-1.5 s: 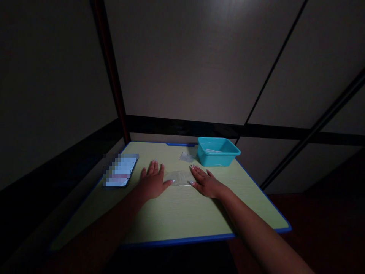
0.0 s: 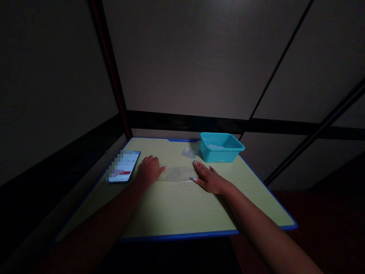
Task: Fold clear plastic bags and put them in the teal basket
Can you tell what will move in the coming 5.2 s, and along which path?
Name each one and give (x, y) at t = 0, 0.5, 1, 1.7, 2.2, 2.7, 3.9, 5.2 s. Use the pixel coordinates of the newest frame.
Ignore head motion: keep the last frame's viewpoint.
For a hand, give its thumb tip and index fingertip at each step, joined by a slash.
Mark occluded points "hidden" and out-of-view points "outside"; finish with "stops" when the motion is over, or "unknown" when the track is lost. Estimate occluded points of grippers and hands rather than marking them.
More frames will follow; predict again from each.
left hand: (165, 166)/(157, 164) (163, 167)/(161, 164) (162, 168)/(159, 167) (187, 185)/(186, 165) (183, 183)/(180, 167) (180, 179)/(175, 165) (166, 167)/(155, 164) (173, 163)/(172, 151)

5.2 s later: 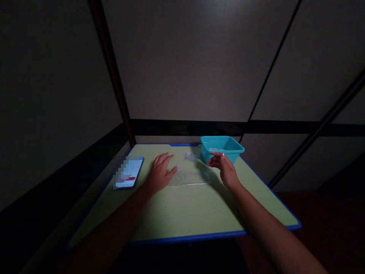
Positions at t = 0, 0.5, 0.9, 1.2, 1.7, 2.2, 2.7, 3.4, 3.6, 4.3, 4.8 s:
left hand: (175, 167)/(174, 156) (184, 187)/(183, 171) (181, 185)/(179, 170) unknown
right hand: (222, 155)/(210, 150) (194, 185)/(192, 170) stops

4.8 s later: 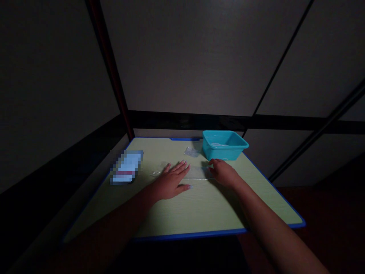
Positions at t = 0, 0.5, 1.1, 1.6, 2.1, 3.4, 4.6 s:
left hand: (190, 186)/(191, 167) (188, 193)/(194, 180) (187, 191)/(191, 176) (186, 187)/(188, 172) (187, 189)/(190, 174) (189, 185)/(191, 180) (189, 192)/(193, 183)
right hand: (209, 169)/(209, 166) (207, 176)/(211, 170) (207, 176)/(211, 174) (204, 170)/(208, 165) (209, 169)/(210, 165) stops

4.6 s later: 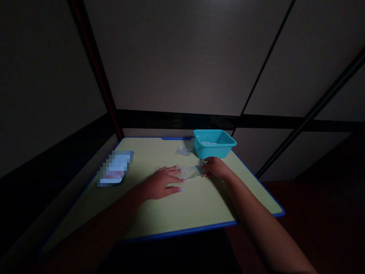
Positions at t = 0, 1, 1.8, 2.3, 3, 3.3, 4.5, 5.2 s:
left hand: (180, 191)/(185, 182) (179, 191)/(184, 177) (178, 191)/(184, 177) (179, 190)/(184, 175) (181, 189)/(187, 175) (183, 189)/(188, 176) (168, 154)/(181, 161) (161, 151)/(179, 161)

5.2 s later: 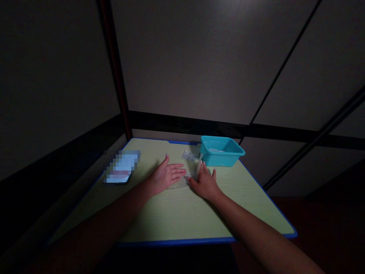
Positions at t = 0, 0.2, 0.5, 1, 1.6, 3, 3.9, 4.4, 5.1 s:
clear plastic bag: (186, 178) (186, 179) (184, 178) (179, 177) (178, 179) stops
left hand: (168, 154)/(185, 165) (167, 154)/(183, 166) (167, 155)/(183, 167) (177, 161)/(180, 166) (179, 171)/(172, 178) (170, 169)/(171, 168) (167, 173)/(169, 171) (165, 175)/(167, 171) (177, 180)/(179, 169)
right hand: (189, 178)/(198, 162) (190, 177)/(197, 166) (191, 179)/(194, 165) (194, 182)/(192, 163) (192, 182)/(192, 164) (185, 188)/(184, 166) (180, 193)/(178, 172) stops

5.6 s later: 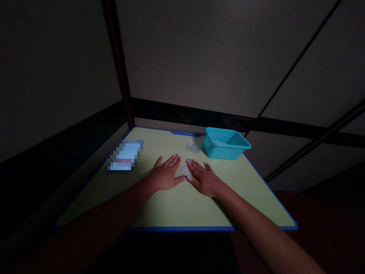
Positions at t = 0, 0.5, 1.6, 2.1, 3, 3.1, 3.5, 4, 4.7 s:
right hand: (188, 179)/(186, 163) (194, 181)/(189, 165) (190, 175)/(184, 162) (192, 178)/(188, 162) (190, 187)/(187, 166) (191, 187)/(188, 166) (191, 187)/(187, 166) (199, 191)/(190, 179) (208, 159)/(203, 159)

